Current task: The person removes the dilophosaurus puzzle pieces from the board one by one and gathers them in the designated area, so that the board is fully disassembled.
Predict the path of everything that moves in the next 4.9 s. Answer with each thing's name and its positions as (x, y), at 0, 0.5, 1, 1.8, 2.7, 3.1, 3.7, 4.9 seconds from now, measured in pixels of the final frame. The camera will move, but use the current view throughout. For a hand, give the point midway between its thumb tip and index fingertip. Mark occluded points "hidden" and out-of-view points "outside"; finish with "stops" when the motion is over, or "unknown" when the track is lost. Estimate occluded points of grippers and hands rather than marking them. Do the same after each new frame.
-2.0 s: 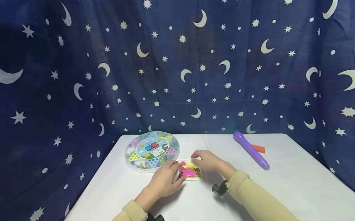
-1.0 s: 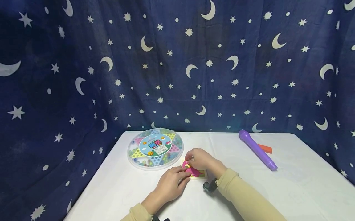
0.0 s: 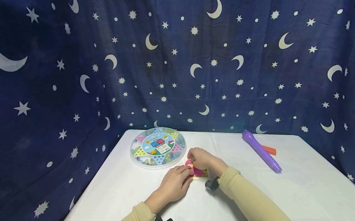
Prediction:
puzzle piece with pink dinosaur head: (189, 162) (189, 162) (195, 157) (213, 154) hidden hidden hidden (213, 155)
pale puzzle piece with small pink patch: (195, 163) (195, 163) (195, 163) (195, 163) (195, 163) (195, 162) (194, 161) (222, 152)
right hand: (192, 161) (190, 161) (195, 156) (214, 154) (195, 163) (195, 165) (196, 164) (226, 151)

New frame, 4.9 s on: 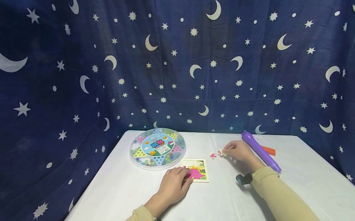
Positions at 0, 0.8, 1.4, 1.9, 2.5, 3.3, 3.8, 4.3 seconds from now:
puzzle corner piece with green leaves: (201, 164) (201, 164) (201, 164) (201, 164) (200, 164) (200, 162) (230, 154) (233, 155)
left hand: (192, 179) (194, 178) (195, 178) (194, 177) (195, 176) (201, 176) stops
right hand: (226, 152) (227, 156) (203, 161) (199, 163) (198, 164) (202, 160) (230, 152) unknown

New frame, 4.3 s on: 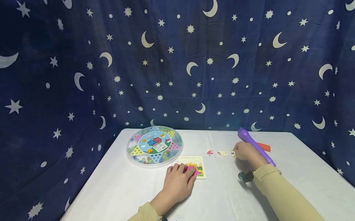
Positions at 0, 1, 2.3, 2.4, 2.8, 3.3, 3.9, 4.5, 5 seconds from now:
left hand: (197, 174) (186, 179) (188, 180) (187, 180) (187, 179) (187, 179) (190, 179) stops

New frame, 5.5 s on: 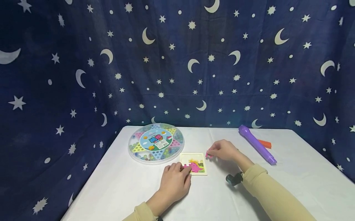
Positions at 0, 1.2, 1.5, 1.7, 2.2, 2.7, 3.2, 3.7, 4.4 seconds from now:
pink and yellow puzzle piece: (193, 164) (193, 164) (192, 163) (192, 163) (192, 162) (191, 162) (201, 161) (214, 160) (225, 160)
right hand: (211, 154) (196, 161) (193, 163) (193, 163) (193, 162) (193, 160) (204, 156) (217, 157) (228, 159)

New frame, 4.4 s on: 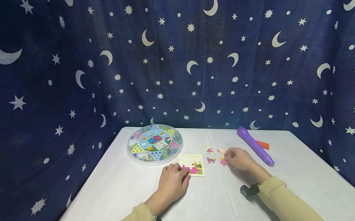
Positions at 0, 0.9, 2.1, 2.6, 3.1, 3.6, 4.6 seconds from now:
yellow and green puzzle piece: (197, 165) (197, 164) (197, 163) (197, 162) (215, 157) (235, 160) (236, 162)
left hand: (191, 174) (191, 174) (194, 176) (194, 176) (193, 176) (190, 175) (183, 171)
right hand: (227, 159) (200, 163) (199, 164) (200, 162) (219, 158) (239, 159) (197, 163)

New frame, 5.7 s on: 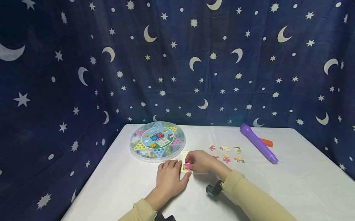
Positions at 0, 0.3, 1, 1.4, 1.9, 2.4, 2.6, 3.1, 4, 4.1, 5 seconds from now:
pink and green puzzle corner piece: (186, 167) (186, 167) (188, 165) (187, 165) (187, 164) (183, 159) (187, 160) (214, 160) (216, 164) (216, 164) hidden
left hand: (186, 169) (186, 169) (186, 168) (186, 168) (185, 168) (180, 163) (185, 164) (195, 174) (194, 174) (194, 174) (187, 168)
right hand: (189, 167) (190, 167) (189, 165) (189, 163) (190, 163) (187, 162) (189, 160) (215, 158) (218, 165) (216, 164) (196, 170)

